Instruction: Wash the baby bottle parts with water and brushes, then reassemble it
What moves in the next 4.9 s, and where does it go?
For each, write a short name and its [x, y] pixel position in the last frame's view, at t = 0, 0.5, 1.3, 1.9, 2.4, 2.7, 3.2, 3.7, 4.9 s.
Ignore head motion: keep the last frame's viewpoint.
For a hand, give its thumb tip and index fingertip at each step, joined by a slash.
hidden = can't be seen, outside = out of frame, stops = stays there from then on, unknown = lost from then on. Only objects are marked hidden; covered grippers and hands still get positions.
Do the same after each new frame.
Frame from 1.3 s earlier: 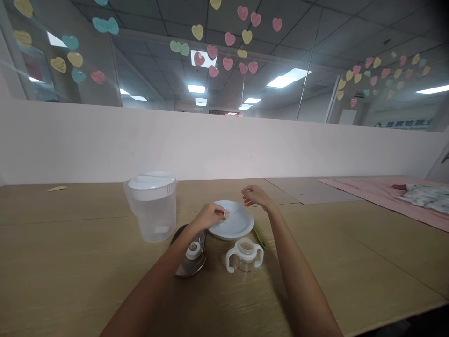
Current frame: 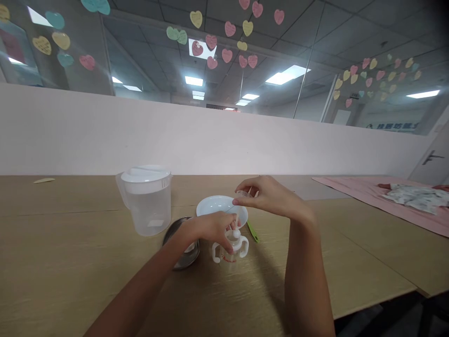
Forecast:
clear silicone bottle nipple: [241, 196] [221, 213] [225, 228] [225, 228] [225, 228] [225, 228] [225, 228] [225, 228] [224, 222]
baby bottle with white handles: [231, 248] [221, 244] stops
white screw collar ring: [189, 247] [189, 247] [186, 239] [214, 186] [221, 182] [224, 194] [225, 195] [235, 214] [222, 231]
bottle straw with white weight: [237, 225] hidden hidden hidden hidden hidden hidden hidden [219, 256]
left hand: [234, 255]/[240, 229] [215, 247]/[222, 228] [184, 237]/[184, 234] [209, 191]/[209, 195] [216, 190]/[217, 194] [221, 191]/[221, 191] [222, 195]/[220, 186] [223, 239]/[227, 207] [211, 249]/[221, 232]
right hand: [235, 201]/[237, 200] [217, 224]/[223, 217] [214, 224]/[213, 205] [205, 196]/[203, 183] [212, 192]/[211, 178] [216, 210]/[210, 190] [221, 198]/[222, 197] [238, 209]/[236, 208] [230, 218]/[214, 216]

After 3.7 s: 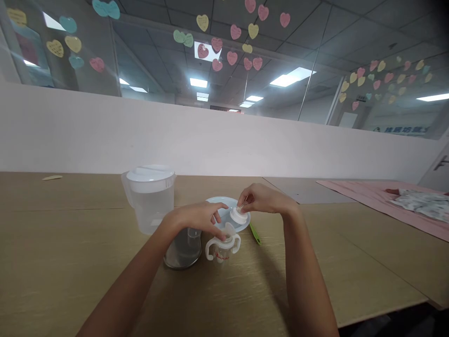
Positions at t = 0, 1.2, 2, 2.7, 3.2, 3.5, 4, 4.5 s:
white screw collar ring: [239, 215] [226, 232] [226, 234] [226, 235] [225, 235] [224, 235] [227, 235] [228, 234]
left hand: [226, 240]/[230, 208] [213, 250]/[223, 233] [215, 253]/[227, 235] [215, 252]/[221, 241] stops
right hand: [241, 210]/[239, 209] [233, 219]/[217, 216] [226, 226]/[220, 215] [232, 224]/[226, 223] [227, 225]/[224, 219] [221, 227]/[225, 222] [225, 226]/[222, 219] [224, 226]/[221, 219]

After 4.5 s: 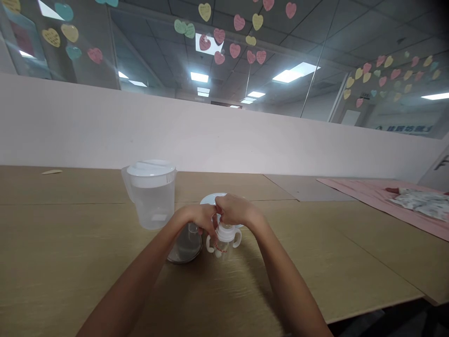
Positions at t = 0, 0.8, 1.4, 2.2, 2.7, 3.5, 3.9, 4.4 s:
clear bottle cap: [195, 231] [195, 231] [195, 231] [193, 224] [203, 202] [224, 215] stops
left hand: [216, 246]/[219, 234] [212, 240]/[221, 226] [210, 242]/[214, 228] [194, 227]/[193, 214] [203, 209]/[207, 197] [224, 227]/[227, 208] [226, 228]/[230, 211] [226, 232]/[230, 216]
right hand: [223, 222]/[220, 215] [224, 224]/[220, 215] [222, 223]/[220, 212] [229, 209]/[236, 214] [235, 201]/[232, 201] [227, 227]/[229, 216] [228, 232]/[231, 218] [226, 231]/[231, 219]

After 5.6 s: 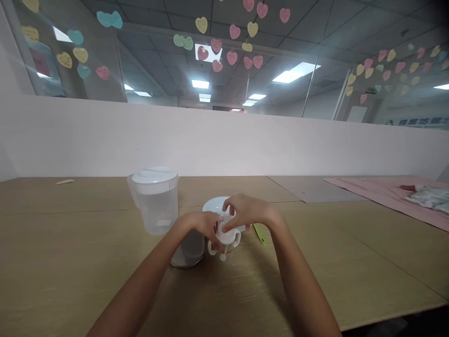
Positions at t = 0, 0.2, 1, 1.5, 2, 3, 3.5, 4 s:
clear silicone bottle nipple: [228, 224] [228, 224] [228, 224] [228, 224] [228, 224] [227, 224] [226, 224] [231, 204]
white screw collar ring: [227, 234] [227, 234] [227, 234] [227, 234] [227, 234] [223, 233] [225, 232] [228, 212]
clear bottle cap: [226, 224] [226, 224] [227, 220] [239, 204] [239, 218] hidden hidden hidden
bottle straw with white weight: [223, 255] [223, 255] [223, 255] [223, 255] [223, 255] [223, 255] [225, 256] [224, 232]
left hand: [221, 252]/[225, 239] [221, 252]/[225, 240] [220, 253]/[227, 241] [219, 255]/[226, 235] [220, 254]/[227, 234] [218, 253]/[219, 240] [217, 254]/[223, 241] [215, 250]/[225, 228]
right hand: [223, 233]/[223, 213] [222, 235]/[222, 220] [222, 230]/[224, 222] [244, 213]/[239, 198] [232, 224]/[238, 222] [228, 242]/[222, 228] [230, 226]/[228, 225] [236, 203]/[231, 203]

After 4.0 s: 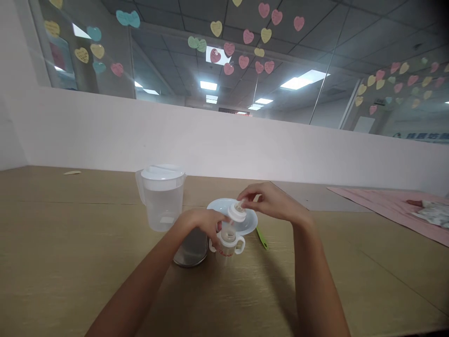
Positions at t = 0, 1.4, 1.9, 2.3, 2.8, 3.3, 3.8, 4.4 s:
clear silicone bottle nipple: [239, 206] [271, 177] [252, 185] [234, 187] [238, 180] [234, 177] [235, 177] [239, 176]
white screw collar ring: [236, 213] [265, 179] [249, 189] [231, 190] [231, 184] [227, 180] stops
bottle straw with white weight: [230, 233] [222, 214] hidden hidden hidden hidden hidden hidden
left hand: [219, 250]/[229, 229] [220, 214]/[221, 209] [236, 202]/[232, 184] [243, 197]/[242, 183] [244, 192]/[241, 176] [239, 187]/[238, 168] stops
right hand: [244, 205]/[238, 205] [275, 174]/[274, 172] [254, 180]/[254, 182] [237, 179]/[238, 185] [241, 168]/[244, 176] [237, 170]/[237, 172] [240, 172]/[238, 169] [237, 171]/[239, 169]

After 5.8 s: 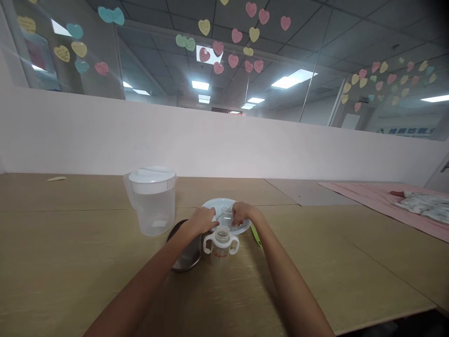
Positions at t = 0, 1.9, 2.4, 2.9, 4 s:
translucent lidded water pitcher: [153, 200] [160, 199] [178, 187] [180, 185] [183, 190]
left hand: [219, 224]/[215, 217] [143, 168]/[143, 170] [186, 176]/[183, 162] [193, 180]/[190, 164] [180, 168]/[180, 158]
right hand: [235, 228]/[237, 226] [276, 178]/[268, 178] [278, 180]/[269, 178] stops

